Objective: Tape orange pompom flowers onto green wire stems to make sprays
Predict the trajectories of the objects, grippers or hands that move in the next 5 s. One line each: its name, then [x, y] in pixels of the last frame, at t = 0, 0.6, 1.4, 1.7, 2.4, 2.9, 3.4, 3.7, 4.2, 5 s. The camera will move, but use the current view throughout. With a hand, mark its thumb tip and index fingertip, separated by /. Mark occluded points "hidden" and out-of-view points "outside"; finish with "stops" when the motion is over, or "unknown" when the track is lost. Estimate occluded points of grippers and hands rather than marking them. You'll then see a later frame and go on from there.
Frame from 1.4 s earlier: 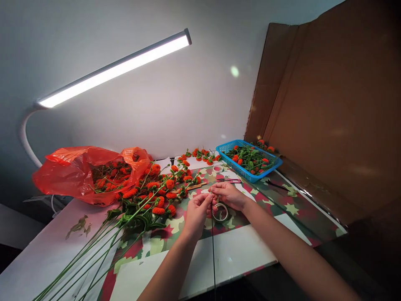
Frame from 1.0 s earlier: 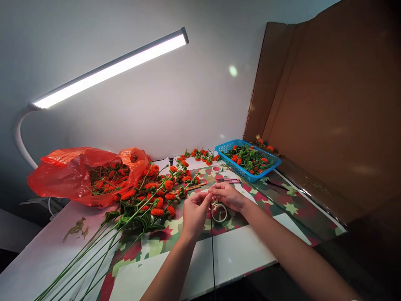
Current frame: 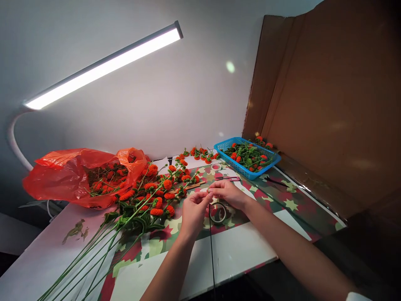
left hand: [214, 193]/[211, 195] [208, 195]/[211, 199] [210, 193]/[208, 194] [212, 194]/[209, 191] [208, 191]/[204, 192] [209, 192]/[206, 193] [210, 193]/[208, 198] [209, 192]/[208, 198] [209, 195]/[208, 196] [211, 194]/[211, 197]

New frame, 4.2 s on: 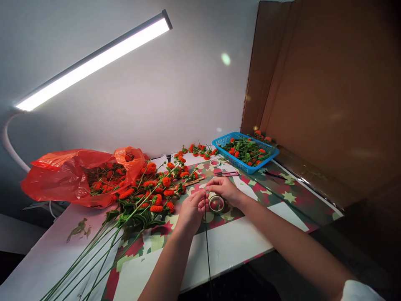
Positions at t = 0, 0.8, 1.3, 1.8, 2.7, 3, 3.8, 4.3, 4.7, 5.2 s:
left hand: [207, 190]/[206, 192] [209, 189]/[209, 192] [211, 192]/[210, 192] [212, 192]/[212, 192] [215, 194]/[216, 194] [214, 194]/[214, 193] [210, 192]/[208, 191] [209, 192]/[205, 187] [209, 192]/[199, 189] [211, 193]/[201, 192]

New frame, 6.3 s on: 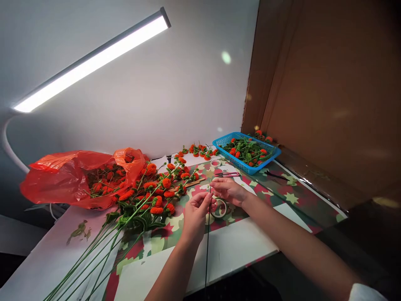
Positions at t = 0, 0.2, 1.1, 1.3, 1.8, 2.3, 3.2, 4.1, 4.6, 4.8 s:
green wire stem: [207, 243] [206, 242] [213, 242] [220, 241] [219, 242] [221, 242] [220, 242] [217, 241] [210, 235] [210, 236]
left hand: [213, 194]/[213, 195] [212, 195]/[212, 195] [216, 195]/[217, 199] [217, 197]/[221, 198] [219, 196]/[221, 198] [221, 198]/[219, 198] [216, 196]/[218, 194] [211, 190]/[207, 186] [205, 184]/[204, 186] [202, 185]/[203, 188]
right hand: [211, 185]/[211, 186] [211, 184]/[213, 184] [211, 184]/[213, 184] [213, 184]/[210, 184] [214, 182]/[212, 183] [214, 183]/[212, 183] [212, 185]/[213, 187] [211, 183]/[211, 186] [206, 187]/[205, 191] [205, 188]/[204, 192]

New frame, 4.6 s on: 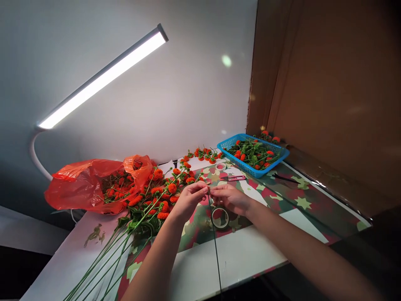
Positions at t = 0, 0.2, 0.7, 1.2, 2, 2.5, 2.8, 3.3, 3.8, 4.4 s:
green wire stem: [216, 242] [215, 243] [214, 249] [214, 251] [216, 248] [206, 247] [207, 247] [213, 247] [212, 246] [207, 246]
left hand: [209, 189]/[209, 191] [206, 191]/[207, 193] [207, 193]/[206, 194] [205, 191]/[206, 193] [215, 198]/[211, 187] [212, 195]/[214, 200] [213, 194]/[215, 202] [217, 196]/[217, 199] [216, 195]/[220, 199] [213, 194]/[218, 198]
right hand: [210, 193]/[209, 196] [209, 194]/[209, 197] [207, 200]/[210, 204] [209, 194]/[209, 199] [209, 192]/[211, 196] [210, 188]/[210, 191] [211, 188]/[209, 189] [212, 186]/[216, 189] [213, 186]/[211, 187] [213, 184]/[213, 188]

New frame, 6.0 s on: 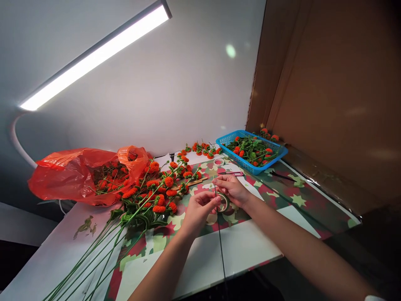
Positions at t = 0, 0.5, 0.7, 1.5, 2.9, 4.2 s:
green wire stem: [221, 240] [221, 241] [220, 242] [220, 242] [241, 187] [240, 185]
roll of green floral tape: [221, 202] [220, 205] [220, 204] [220, 203] [248, 192] [249, 193]
left hand: [221, 198]/[220, 199] [217, 196]/[221, 195] [220, 197]/[219, 201] [216, 195]/[216, 196] [256, 142]/[255, 144] [257, 143]/[258, 145]
right hand: [212, 180]/[217, 185] [214, 180]/[211, 183] [212, 182]/[212, 186] [212, 182]/[212, 186] [241, 174]/[236, 181] [240, 174]/[234, 181]

